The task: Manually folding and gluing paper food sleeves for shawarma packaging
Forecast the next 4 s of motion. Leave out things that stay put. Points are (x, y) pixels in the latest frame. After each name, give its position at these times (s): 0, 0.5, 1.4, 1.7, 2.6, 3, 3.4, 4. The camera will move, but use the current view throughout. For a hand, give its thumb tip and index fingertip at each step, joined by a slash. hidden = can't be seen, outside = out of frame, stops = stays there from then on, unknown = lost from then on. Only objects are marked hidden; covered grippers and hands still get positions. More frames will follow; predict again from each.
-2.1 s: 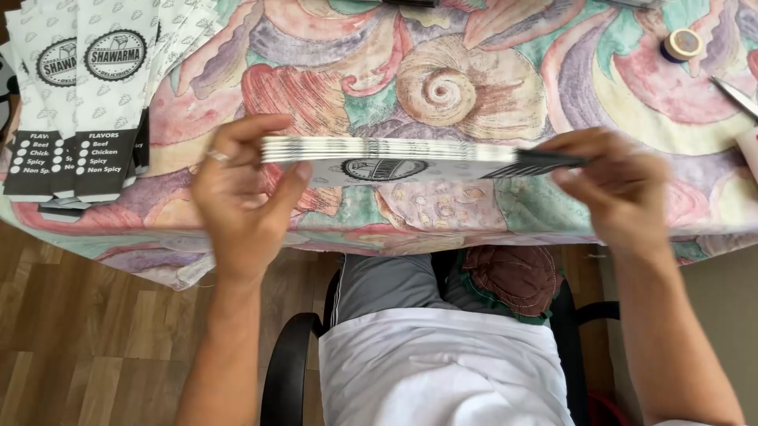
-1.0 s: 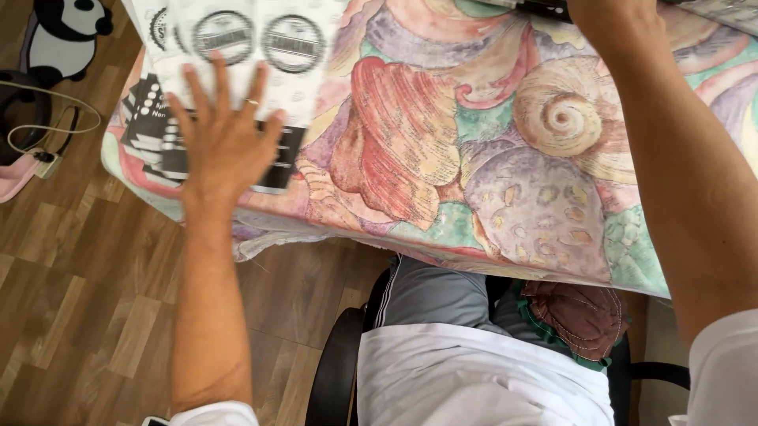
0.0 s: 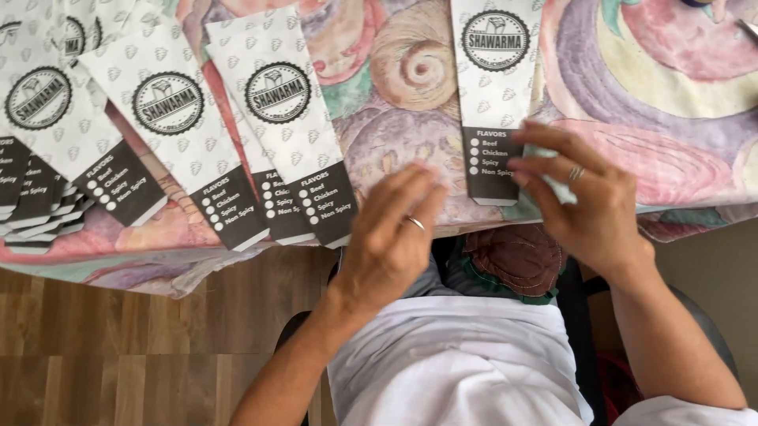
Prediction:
shawarma paper sleeve: (495, 73) (500, 86) (490, 89) (509, 86) (671, 100) stops
shawarma paper sleeve: (290, 124) (290, 124) (290, 124) (290, 124) (465, 97) (482, 96) (483, 99) (488, 92)
left hand: (435, 198)/(439, 181) (499, 214)/(497, 205) (481, 203)/(488, 197) (419, 195)/(453, 174) (475, 208)/(479, 195) (481, 220)/(482, 213) (482, 202)/(482, 202) (470, 207)/(491, 182)
right hand: (518, 171)/(510, 163) (518, 217)/(523, 204) (535, 202)/(523, 190) (508, 202)/(508, 172) (540, 221)/(538, 207) (508, 223)/(513, 213) (499, 208)/(513, 209) (572, 194)/(556, 189)

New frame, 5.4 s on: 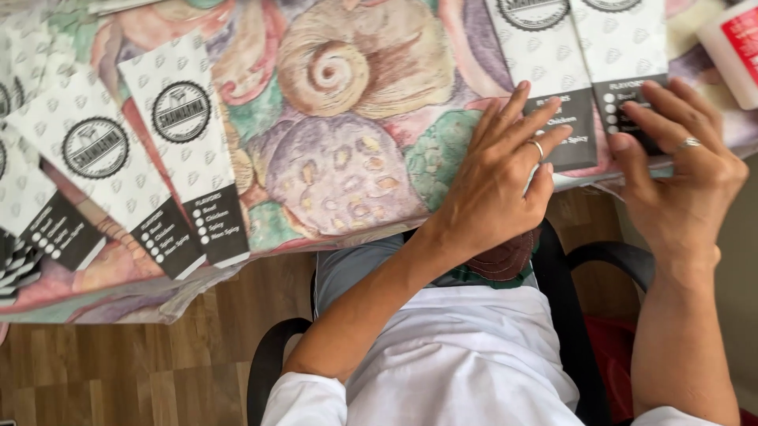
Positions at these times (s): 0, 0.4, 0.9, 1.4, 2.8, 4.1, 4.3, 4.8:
shawarma paper sleeve: (192, 142) (194, 140) (384, 75) (388, 85) (478, 57) (476, 65) (479, 69) (479, 73)
shawarma paper sleeve: (109, 169) (109, 169) (109, 169) (109, 169) (109, 169) (403, 77) stops
left hand: (543, 163)/(562, 126) (222, 237)/(229, 168) (402, 167)/(396, 143) (407, 210)/(400, 205) (486, 179)/(501, 142) (448, 148)/(432, 106) (440, 175)/(427, 148) (430, 204)/(424, 198)
right hand: (623, 124)/(631, 108) (631, 143)/(630, 130) (433, 210)/(429, 187) (430, 209)/(431, 201) (555, 155)/(562, 136) (491, 174)/(487, 157) (486, 177)/(484, 161) (446, 204)/(446, 193)

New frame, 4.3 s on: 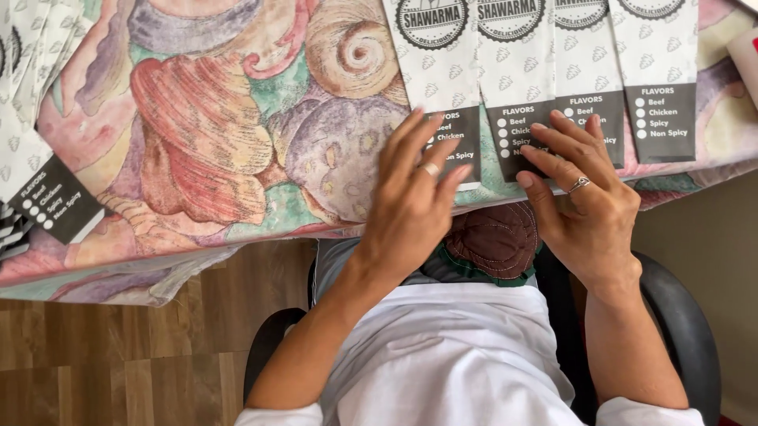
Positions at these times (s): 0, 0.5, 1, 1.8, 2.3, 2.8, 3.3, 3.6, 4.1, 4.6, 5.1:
shawarma paper sleeve: (441, 65) (446, 70) (445, 73) (446, 73) (453, 76) stops
shawarma paper sleeve: (21, 160) (21, 160) (21, 160) outside (381, 90) (376, 84) (374, 89) (374, 89) (372, 90) (360, 97) (364, 91)
shawarma paper sleeve: hidden hidden hidden hidden hidden hidden hidden (1, 105) (1, 105) (1, 105) (56, 100)
left hand: (470, 169)/(459, 141) (459, 198)/(455, 191) (451, 184)/(452, 185) (92, 215)/(69, 166) (408, 186)/(407, 146) (416, 183)/(409, 162) (399, 205)/(398, 200) (396, 193)/(396, 195) (397, 196)/(396, 191) (324, 192)/(345, 167) (108, 167)/(84, 132)
right hand: (519, 174)/(519, 157) (477, 199)/(479, 187) (477, 181)/(484, 182) (468, 184)/(462, 169) (470, 185)/(463, 164) (471, 183)/(459, 165) (419, 208)/(421, 201) (418, 192)/(423, 195) (420, 191)/(413, 182) (427, 189)/(401, 181) (433, 191)/(403, 184)

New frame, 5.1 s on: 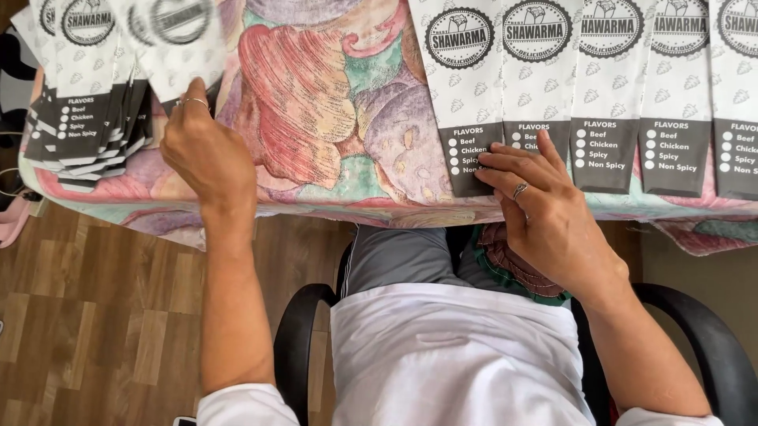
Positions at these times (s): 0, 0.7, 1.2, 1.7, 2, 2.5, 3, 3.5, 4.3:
shawarma paper sleeve: (465, 83) (479, 91) stops
shawarma paper sleeve: (184, 50) (426, 86) (420, 87) (418, 85) (417, 87) stops
shawarma paper sleeve: (144, 50) (304, 88) (302, 87) (287, 84) (287, 89) (287, 89) (287, 89) (358, 89) (359, 92)
left hand: (208, 118)/(199, 82) (422, 184)/(433, 143) (460, 180)/(429, 132) (347, 161)/(334, 148) (422, 201)/(419, 186) (414, 186)/(413, 186) (378, 178)/(397, 167) (362, 178)/(378, 139) (359, 199)/(356, 191)
right hand: (507, 188)/(479, 177) (503, 196)/(475, 174) (504, 194)/(475, 173) (429, 205)/(429, 188) (432, 204)/(436, 188) (437, 188)/(438, 194) (448, 187)/(432, 179) (442, 189)/(428, 177) (371, 208)/(378, 198)

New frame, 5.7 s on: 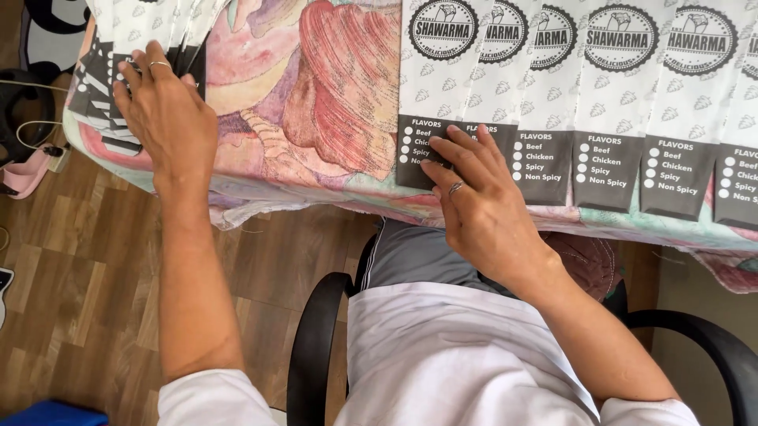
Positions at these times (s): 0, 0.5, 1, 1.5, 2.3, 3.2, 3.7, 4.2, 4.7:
shawarma paper sleeve: (142, 30) (276, 59) (359, 71) (376, 73) (373, 78) (372, 86) (376, 85) (372, 81) (368, 80)
shawarma paper sleeve: hidden hidden (315, 70) (319, 71) (319, 79) (302, 82) (302, 82) (305, 81) (310, 86)
left hand: (186, 83)/(149, 46) (291, 92)/(283, 83) (376, 140)/(358, 99) (401, 151)/(364, 84) (310, 154)/(309, 124) (355, 175)/(352, 174) (342, 172)/(354, 166) (311, 167)/(325, 144) (307, 172)/(300, 150)
right hand: (441, 182)/(424, 165) (442, 184)/(425, 168) (442, 186)/(422, 165) (444, 188)/(422, 165) (372, 195)/(375, 179) (374, 180)/(380, 182) (388, 177)/(381, 171) (389, 178)/(364, 166) (380, 176)/(350, 165)

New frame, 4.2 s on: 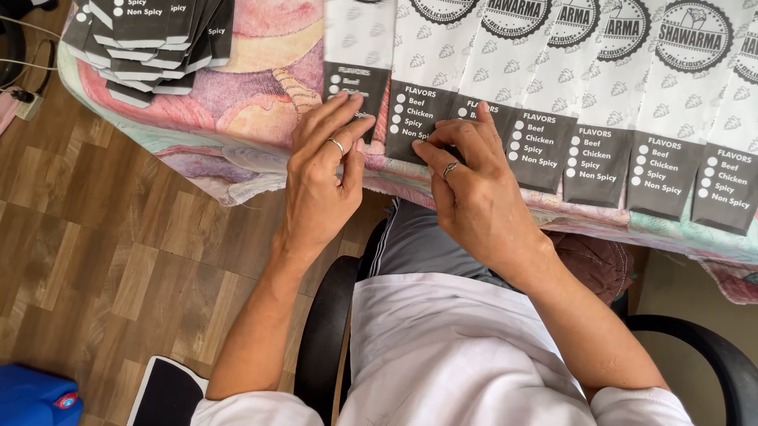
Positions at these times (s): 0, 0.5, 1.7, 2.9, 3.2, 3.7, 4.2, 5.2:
shawarma paper sleeve: (358, 41) (365, 47) (366, 48) (368, 41) (371, 45) (375, 39) stops
shawarma paper sleeve: hidden hidden hidden (311, 34) (310, 37) (302, 37) (300, 42) (333, 4)
left hand: (351, 140)/(372, 116) (348, 145)/(345, 120) (352, 139)/(333, 124) (324, 115)/(318, 84) (320, 100)/(310, 67) (290, 142)/(285, 127) (286, 121)/(280, 122) (291, 118)/(261, 70)
right hand: (439, 161)/(416, 145) (435, 156)/(408, 141) (375, 145)/(370, 145) (376, 143)/(352, 134) (373, 143)/(352, 135) (295, 149)/(307, 142) (303, 129)/(309, 134) (314, 153)/(309, 144)

